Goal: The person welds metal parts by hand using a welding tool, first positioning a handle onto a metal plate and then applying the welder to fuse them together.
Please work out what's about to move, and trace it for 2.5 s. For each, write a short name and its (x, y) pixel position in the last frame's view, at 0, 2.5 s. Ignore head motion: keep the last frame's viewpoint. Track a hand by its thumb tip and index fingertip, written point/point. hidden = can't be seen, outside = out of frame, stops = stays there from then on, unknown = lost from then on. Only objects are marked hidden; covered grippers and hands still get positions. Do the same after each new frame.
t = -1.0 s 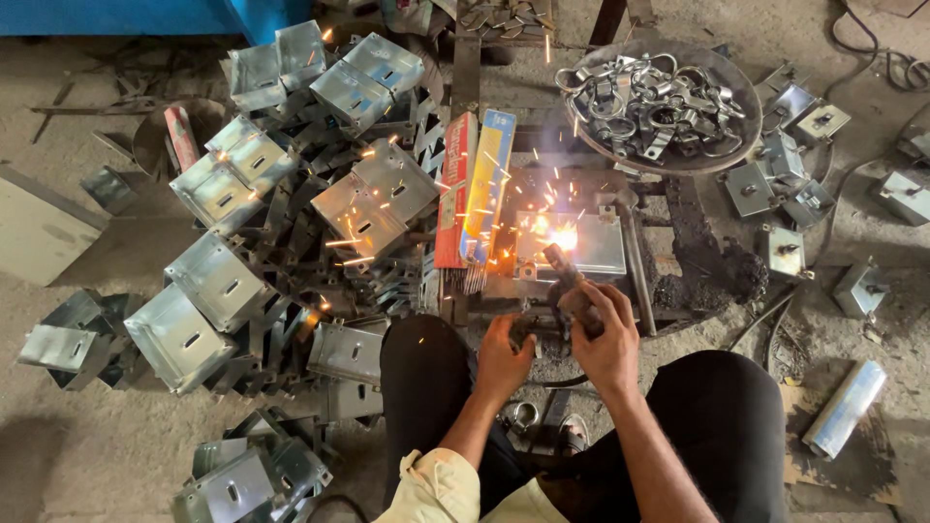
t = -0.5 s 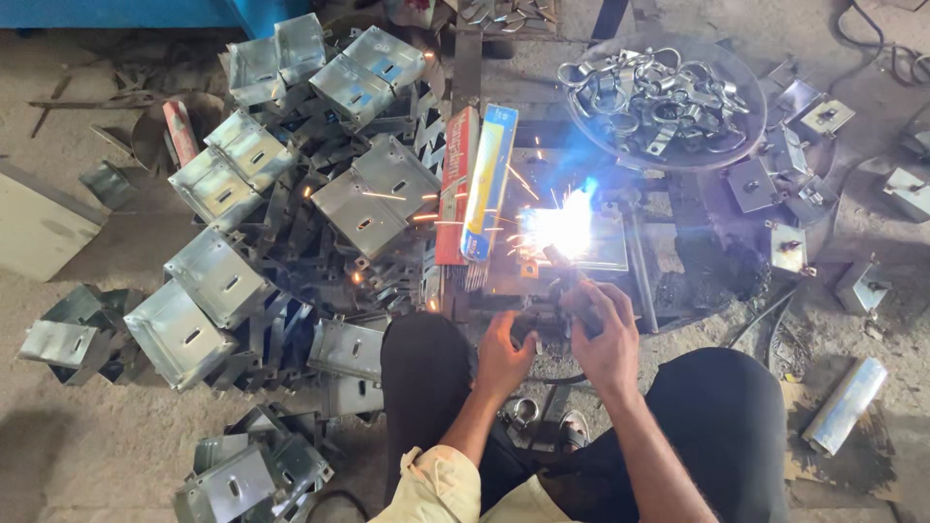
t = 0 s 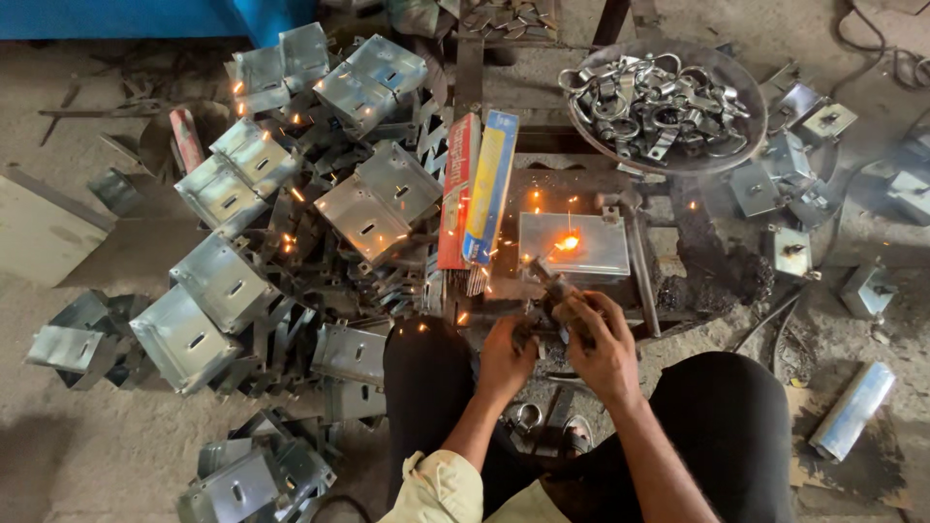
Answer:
welding electrode holder with cable: (564, 301) (772, 449)
galvanized metal box with welded fitting: (574, 245) (558, 267)
left hand: (533, 337)/(527, 317) (512, 305)/(495, 230)
right hand: (574, 329)/(574, 295) (774, 428)/(782, 419)

